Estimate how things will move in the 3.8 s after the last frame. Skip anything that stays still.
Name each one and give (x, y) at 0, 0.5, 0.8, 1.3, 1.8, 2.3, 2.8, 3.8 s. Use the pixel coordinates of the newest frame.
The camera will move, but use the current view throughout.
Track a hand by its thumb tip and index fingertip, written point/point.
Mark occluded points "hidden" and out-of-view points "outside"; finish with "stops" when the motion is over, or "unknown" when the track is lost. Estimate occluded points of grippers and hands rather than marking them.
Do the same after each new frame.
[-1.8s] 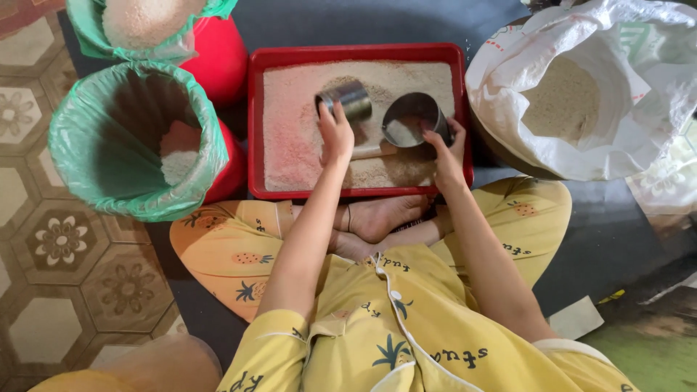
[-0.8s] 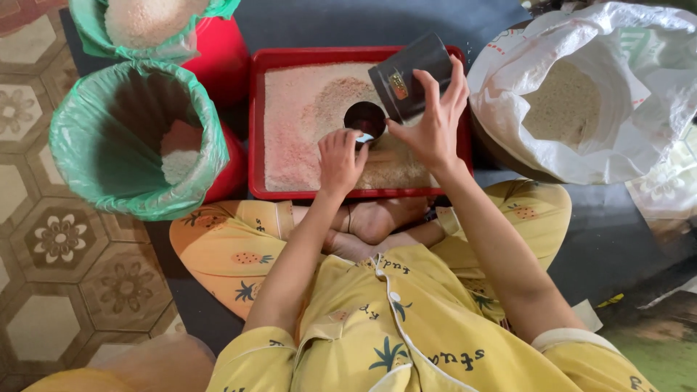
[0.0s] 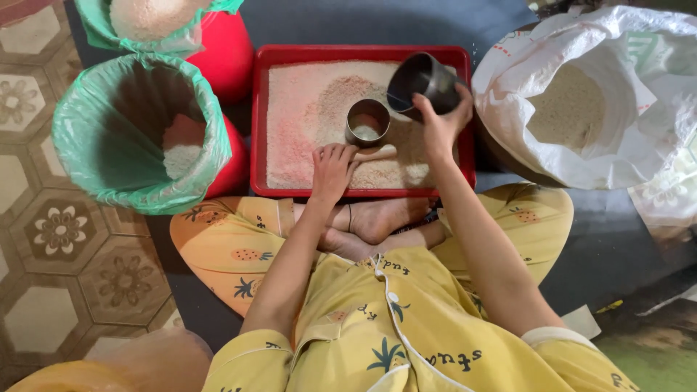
small steel cup: (368, 123) (368, 123) (368, 123) (368, 123) (361, 109) (201, 153) (90, 201) (72, 138)
black canister with yellow label: (424, 87) (427, 116) stops
wooden stick: (363, 156) (370, 101) (372, 99) (366, 153) stops
left hand: (362, 161)/(357, 148) (366, 108)/(367, 94) (370, 100)/(368, 89) (365, 152)/(365, 139) (380, 132)/(348, 98) (245, 149)/(141, 143) (133, 193)/(39, 163) (107, 170)/(67, 99)
right hand: (411, 97)/(456, 83) (439, 135)/(446, 135) (441, 166)/(440, 166) (433, 163)/(436, 165) (432, 165)/(437, 164) (435, 164)/(437, 164) (436, 169)/(434, 164) (434, 170)/(435, 164)

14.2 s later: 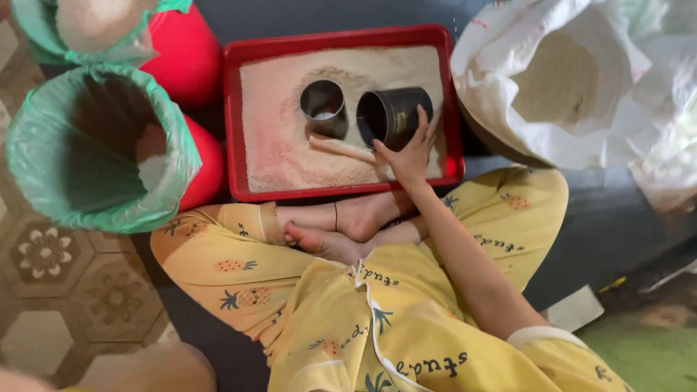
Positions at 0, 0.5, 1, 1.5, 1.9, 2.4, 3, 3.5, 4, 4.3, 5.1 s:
small steel cup: (325, 109) (325, 109) (332, 139) (316, 120) (335, 132) (336, 136) (336, 136) (336, 136) (336, 136) (336, 130) (88, 272)
black canister with yellow label: (394, 117) (399, 118) (389, 128) (394, 134) (389, 99) (362, 89) (408, 130) (408, 131) (407, 133) stops
wooden stick: (345, 150) (345, 150) (345, 150) (345, 150) (345, 150) (345, 150) (348, 169) (333, 121) (350, 161) stops
right hand: (371, 143)/(417, 106) (377, 140)/(407, 105) (366, 144)/(397, 116) (389, 141)/(425, 126) (364, 135)/(396, 95) (355, 132)/(360, 97) (383, 153)/(413, 122) (384, 159)/(415, 127) (383, 158)/(413, 127) (383, 160)/(415, 128) (388, 166)/(415, 136)

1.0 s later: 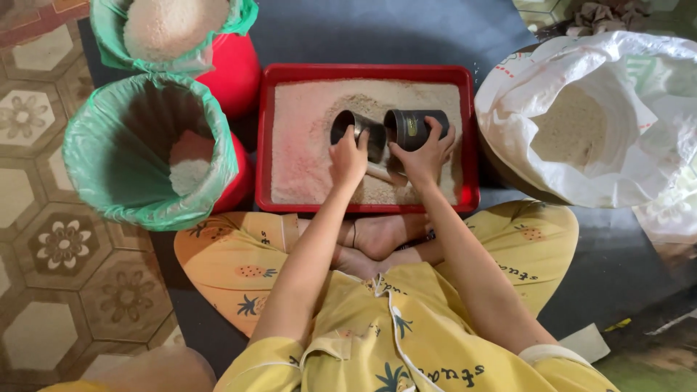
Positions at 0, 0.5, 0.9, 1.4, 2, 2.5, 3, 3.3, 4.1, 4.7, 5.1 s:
small steel cup: (358, 134) (345, 113) (362, 128) (363, 131) (363, 131) (363, 131) (363, 131) (363, 125) (117, 233) (116, 193) (36, 167)
black canister with yellow label: (417, 130) (422, 136) (425, 99) (400, 87) (435, 134) (436, 135) (435, 137) stops
wooden stick: (376, 172) (376, 172) (376, 172) (376, 172) (378, 164) (364, 115) (373, 159) stops
left hand: (367, 131)/(355, 129) (369, 122)/(361, 124) (378, 148)/(373, 141) (380, 171)/(378, 160) (378, 167)/(380, 153) (372, 121)/(371, 108) (383, 156)/(360, 120) (381, 146)/(349, 103) (151, 216)/(63, 210) (152, 212)/(99, 162) (95, 206)/(43, 145)
right hand: (392, 143)/(426, 118) (416, 142)/(453, 132) (395, 133)/(434, 96) (386, 129)/(398, 94) (407, 154)/(441, 127) (408, 160)/(443, 132) (406, 159)/(441, 132) (406, 161)/(443, 133) (410, 167)/(442, 140) stops

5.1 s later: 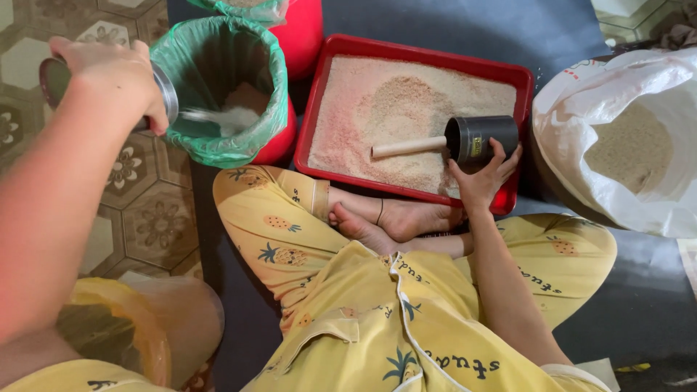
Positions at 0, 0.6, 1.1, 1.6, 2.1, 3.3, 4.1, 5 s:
small steel cup: (114, 89) (356, 73) (391, 108) (399, 119) (401, 104) (415, 117) stops
black canister with yellow label: (481, 140) (479, 133) (489, 101) (468, 110) (475, 118) (477, 82) (488, 96) (480, 126)
left hand: (155, 136)/(123, 72) (364, 91)/(346, 37) (398, 101)/(388, 100) (407, 112)/(393, 111) (420, 120)/(417, 115) (412, 137)/(408, 134) (416, 142)/(411, 131) (407, 166)/(404, 152)
right hand: (451, 164)/(491, 141) (454, 153)/(489, 127) (455, 116)/(496, 93) (440, 126)/(479, 105) (473, 124)/(507, 118) (443, 120)/(479, 83) (462, 119)/(510, 92) (452, 153)/(478, 120)

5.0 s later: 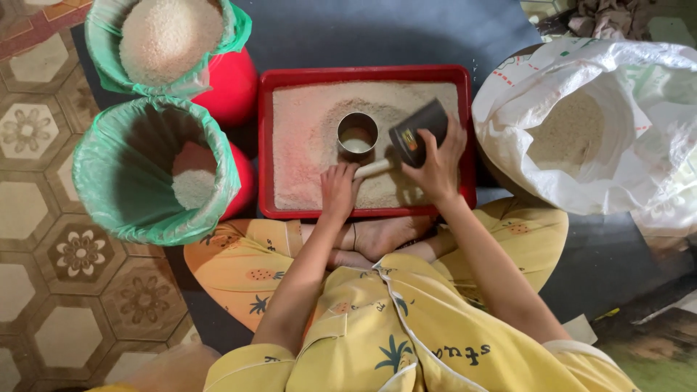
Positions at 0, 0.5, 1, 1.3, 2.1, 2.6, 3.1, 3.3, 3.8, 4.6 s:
small steel cup: (357, 136) (357, 136) (357, 136) (362, 133) (221, 218) (141, 238) (101, 197) (145, 193) (338, 106) (370, 148)
black canister with yellow label: (421, 133) (434, 150) (435, 147) (434, 147) (436, 148) (438, 147) (436, 147) (438, 147) (430, 112) (417, 129)
wooden stick: (363, 171) (363, 112) (380, 161) (375, 164) (375, 164) (375, 164) (375, 164) (375, 164) (375, 164) hidden
left hand: (366, 179)/(360, 167) (364, 123)/(363, 108) (380, 163)/(378, 152) (385, 147)/(357, 107) (251, 221)/(156, 193) (171, 221)/(101, 182) (153, 192)/(112, 145) (172, 197)/(140, 136) (344, 93)/(326, 94) (370, 151)/(363, 147)
right hand: (403, 161)/(418, 129) (408, 175)/(435, 148) (410, 174)/(437, 145) (410, 174)/(438, 147) (409, 173)/(438, 148) (415, 173)/(441, 147) (414, 173)/(439, 148) (414, 173)/(441, 147) (408, 139)/(433, 102) (395, 152)/(425, 124)

